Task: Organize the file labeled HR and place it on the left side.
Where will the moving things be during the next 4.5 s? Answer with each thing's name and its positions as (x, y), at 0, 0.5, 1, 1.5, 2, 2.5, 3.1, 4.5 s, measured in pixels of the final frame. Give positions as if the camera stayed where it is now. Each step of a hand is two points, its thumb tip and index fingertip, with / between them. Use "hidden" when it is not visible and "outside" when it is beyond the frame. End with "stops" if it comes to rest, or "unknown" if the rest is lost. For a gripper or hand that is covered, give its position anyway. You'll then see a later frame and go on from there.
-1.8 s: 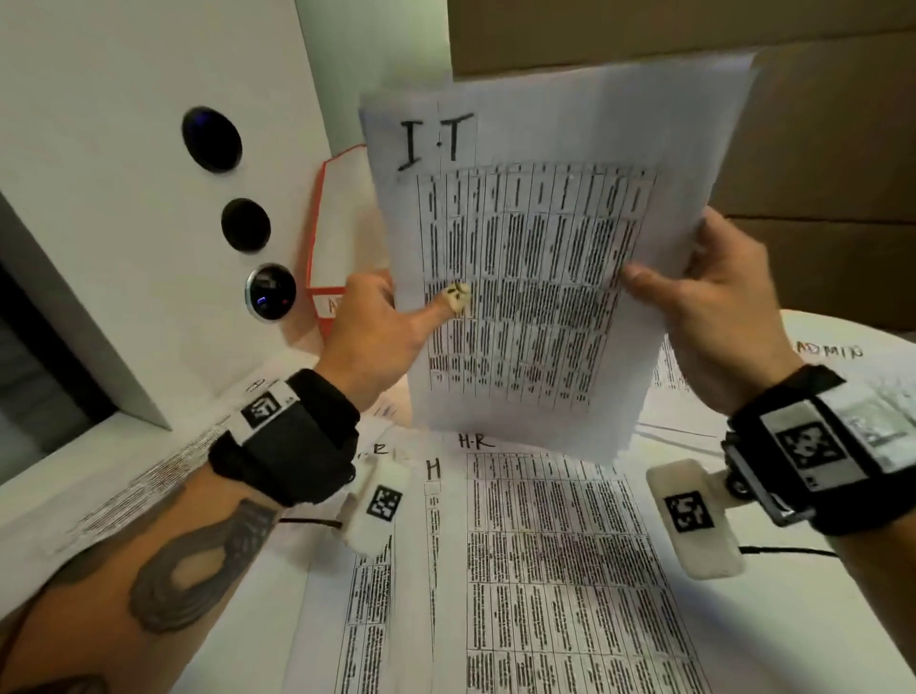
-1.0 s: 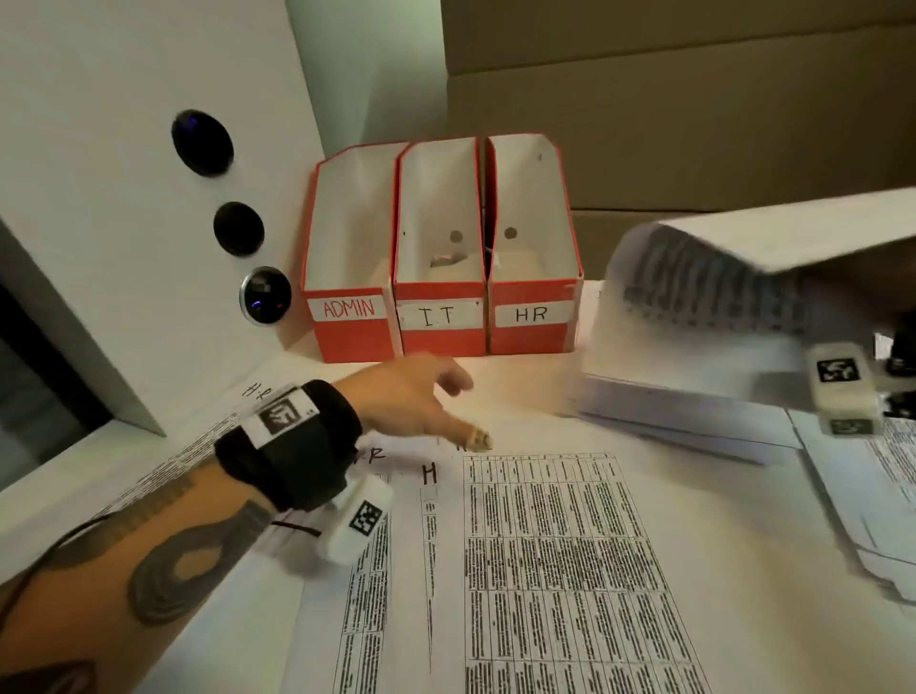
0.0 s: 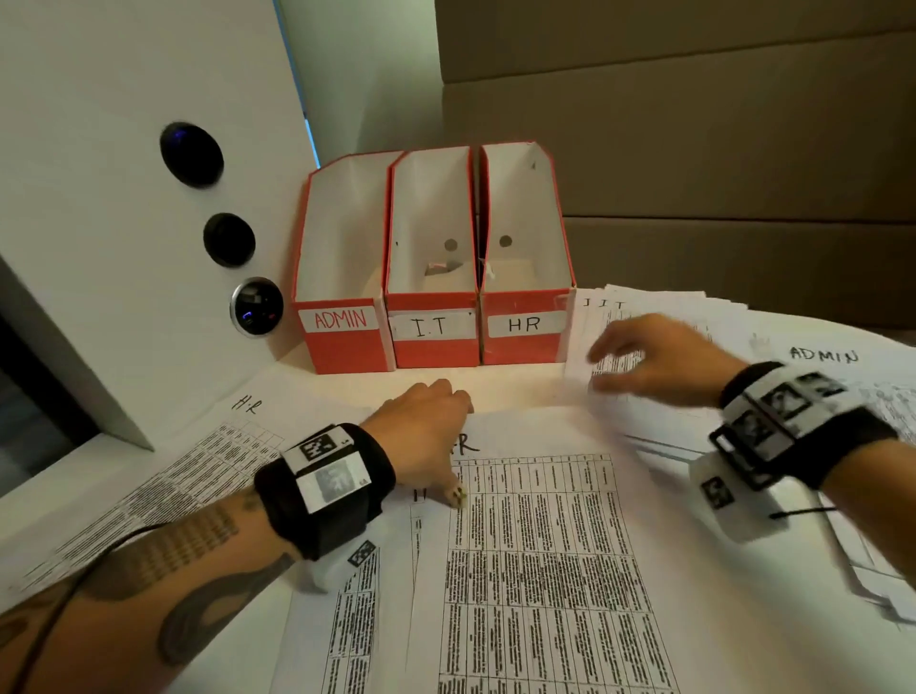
stack of printed sheets labeled HR: (544, 565) (527, 535) (503, 463) (501, 484) (529, 482) (526, 482) (542, 503) (549, 525)
left hand: (461, 503)/(464, 421) (425, 429)/(402, 388) (428, 375)/(424, 352) (440, 376)/(425, 343) (396, 351)/(395, 332) (404, 350)/(409, 341) (405, 329)/(449, 352) (400, 317)/(415, 304)
right hand: (587, 386)/(586, 362) (575, 408)/(576, 394) (624, 354)/(637, 341) (607, 394)/(608, 369) (653, 382)/(656, 356) (653, 367)/(641, 353) (631, 358)/(616, 350) (625, 385)/(620, 356)

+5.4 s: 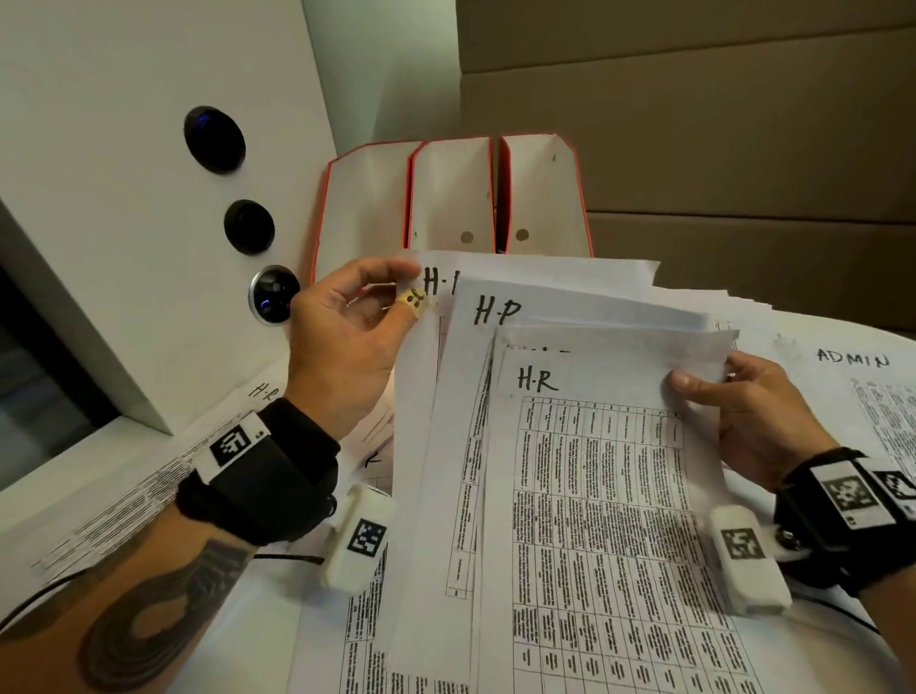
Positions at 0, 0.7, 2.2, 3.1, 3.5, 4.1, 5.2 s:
stack of printed sheets labeled HR: (580, 515) (588, 522) (589, 529) (597, 527) (594, 528) (592, 528) (604, 529)
left hand: (418, 300)/(414, 270) (453, 327)/(461, 305) (466, 364)/(451, 333) (480, 359)/(483, 353) (484, 370)/(487, 357) (464, 361)/(466, 358) (518, 418)/(514, 372)
right hand: (674, 383)/(664, 351) (678, 376)/(665, 346) (682, 389)/(660, 367) (699, 355)/(696, 319) (686, 335)/(688, 327) (690, 335)/(687, 312) (686, 336)/(675, 340)

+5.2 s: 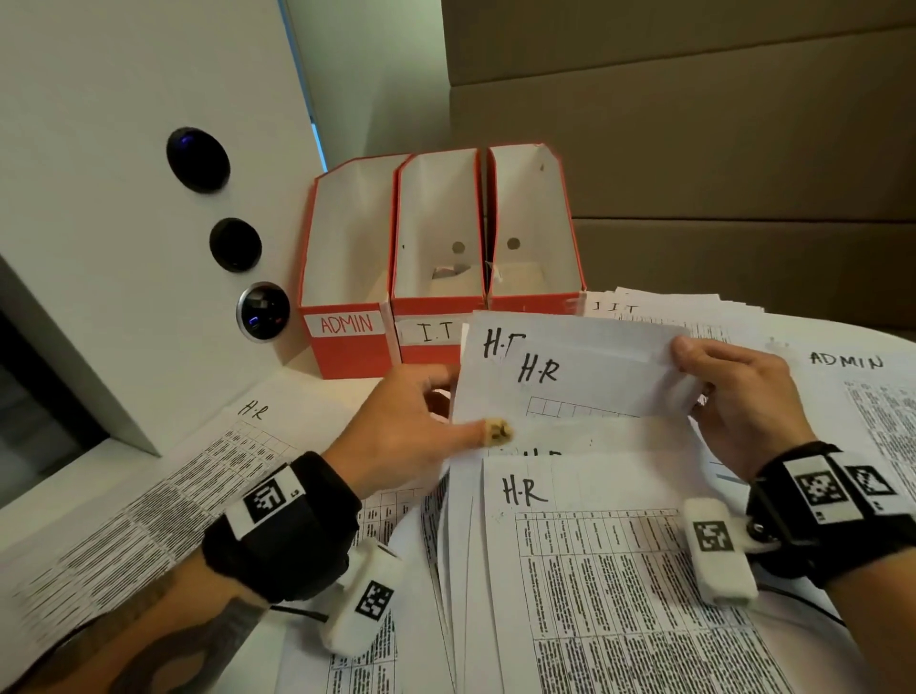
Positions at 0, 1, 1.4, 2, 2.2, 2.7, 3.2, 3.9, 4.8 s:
stack of printed sheets labeled HR: (594, 544) (569, 426) (564, 223) (504, 259) (499, 234) (509, 260) (514, 290) (227, 434) (144, 520)
stack of printed sheets labeled HR: (358, 670) (358, 670) (358, 670) (358, 670) (358, 670) (358, 670) (358, 670) (358, 670) (491, 651)
left hand: (503, 433)/(499, 385) (469, 286)/(501, 270) (454, 158)/(450, 119) (406, 164)/(407, 114) (411, 188)/(405, 220) (455, 255)/(432, 251) (461, 269)/(434, 285) (203, 393)/(174, 386) (429, 510)/(396, 473)
right hand: (673, 344)/(663, 348) (644, 356)/(639, 322) (665, 159)/(711, 76) (626, 132)/(626, 108) (618, 140)/(621, 107) (591, 258)/(601, 220) (611, 285)/(634, 226) (436, 524)/(447, 433) (564, 532)/(558, 463)

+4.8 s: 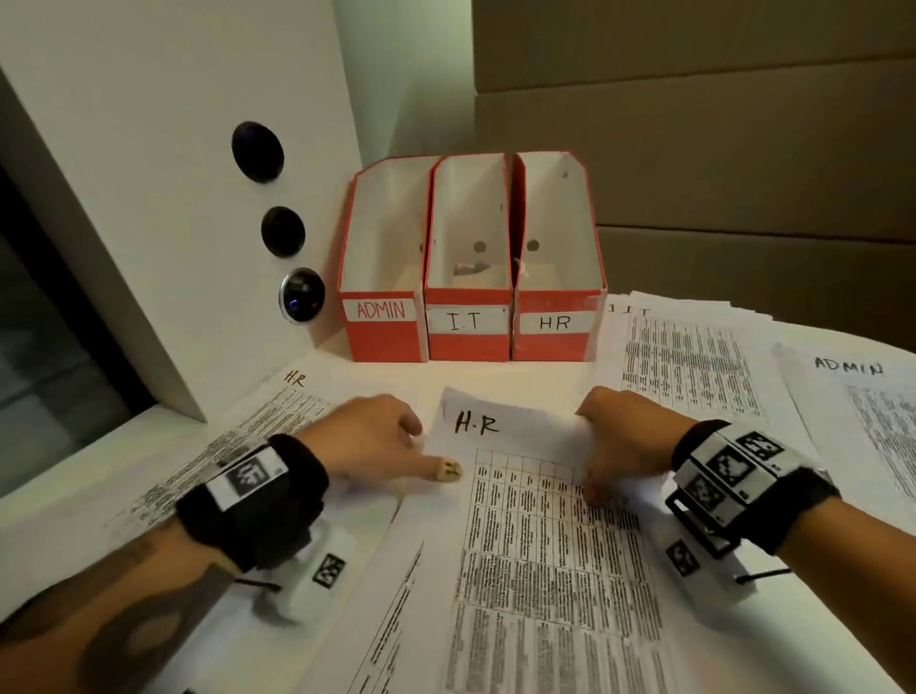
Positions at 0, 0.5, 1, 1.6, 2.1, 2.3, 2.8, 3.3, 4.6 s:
stack of printed sheets labeled HR: (537, 565) (551, 475) (493, 405) (516, 391) (526, 426) (522, 437) (513, 436) (493, 419) (506, 442)
left hand: (462, 475)/(428, 445) (480, 380)/(478, 384) (446, 339)/(431, 317) (455, 306)/(457, 298) (416, 315)/(425, 302) (416, 319)/(393, 264) (444, 336)/(438, 336) (408, 334)/(406, 329) (420, 351)/(438, 343)
right hand: (581, 504)/(576, 444) (671, 374)/(687, 378) (700, 443)/(685, 405) (602, 305)/(612, 305) (634, 332)/(633, 323) (625, 338)/(620, 323) (614, 333)/(622, 337) (645, 322)/(635, 338) (606, 336)/(608, 332)

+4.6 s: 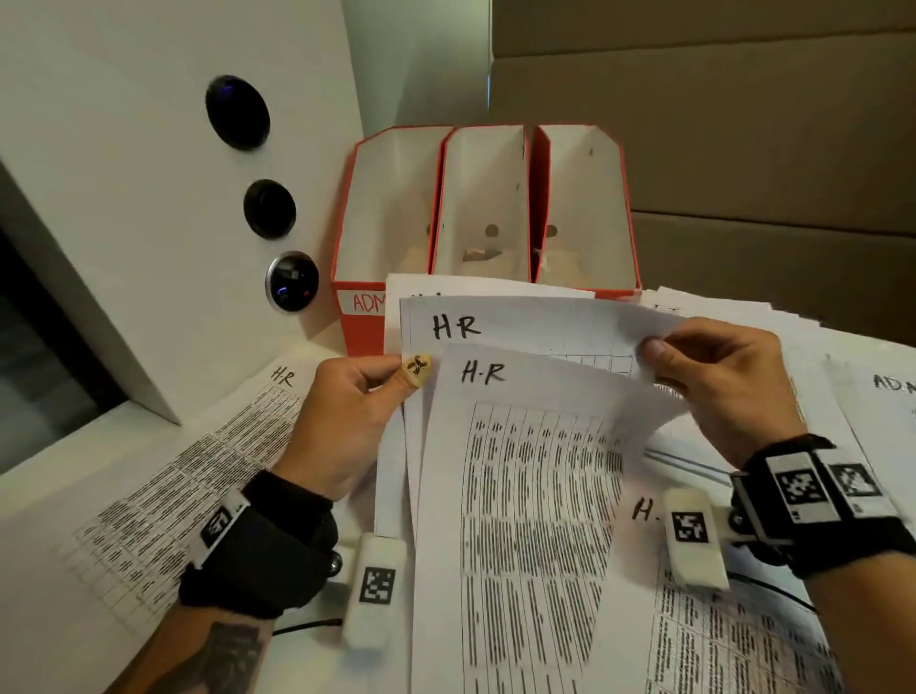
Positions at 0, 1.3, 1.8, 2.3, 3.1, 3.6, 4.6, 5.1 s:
stack of printed sheets labeled HR: (530, 501) (541, 504) (532, 501) (531, 499) (529, 498) (529, 496) (540, 510) (548, 489)
left hand: (423, 364)/(444, 354) (428, 377)/(445, 379) (417, 375)/(429, 364) (402, 361)/(410, 353) (427, 380)/(426, 364) (399, 357)/(405, 343) (448, 420)/(435, 356) (409, 356)/(427, 347)
right hand: (642, 349)/(644, 343) (654, 349)/(646, 355) (650, 341)/(653, 343) (678, 329)/(679, 321) (643, 353)/(645, 358) (686, 324)/(670, 330) (649, 339)/(646, 338) (708, 319)/(676, 325)

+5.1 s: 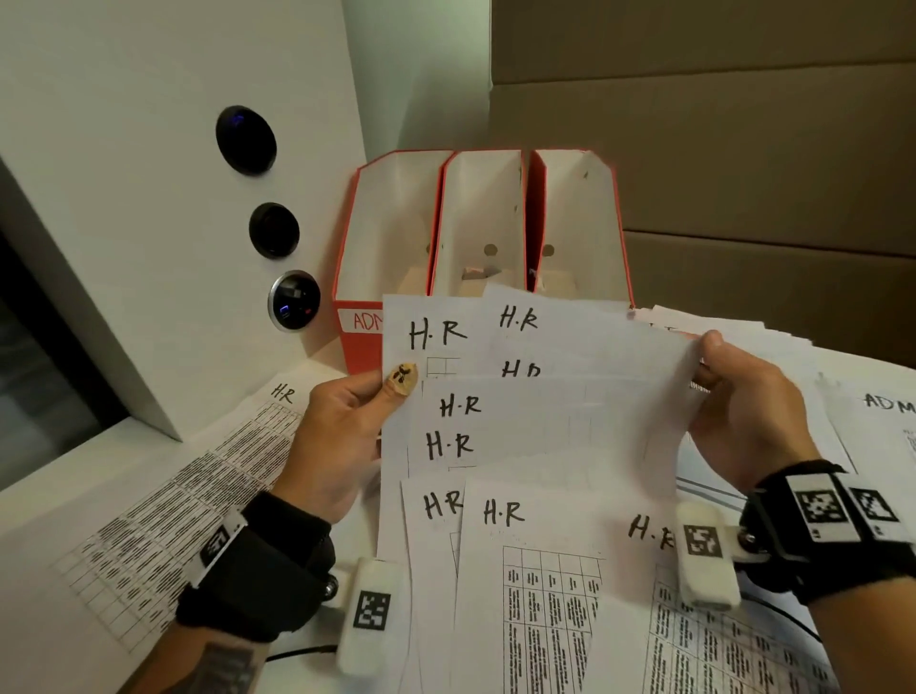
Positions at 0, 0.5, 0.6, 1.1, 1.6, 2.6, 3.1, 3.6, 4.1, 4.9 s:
stack of printed sheets labeled HR: (544, 508) (568, 530) (584, 528) (712, 551) (729, 575) (444, 288) (383, 313) (340, 330) (435, 466) (467, 456)
single printed sheet labeled HR: hidden hidden hidden outside outside outside outside outside outside (521, 586)
left hand: (407, 375)/(425, 366) (473, 406)/(482, 385) (492, 406)/(502, 392) (702, 642)/(624, 498) (633, 579)/(611, 508) (363, 252)/(329, 224) unknown
right hand: (699, 340)/(668, 346) (629, 445)/(627, 369) (666, 436)/(651, 364) (767, 377)/(734, 365) (882, 296)/(818, 292) (538, 310)/(554, 294) (596, 639)/(599, 505) (633, 577)/(592, 483) (543, 583)/(536, 511) (603, 400)/(636, 391)

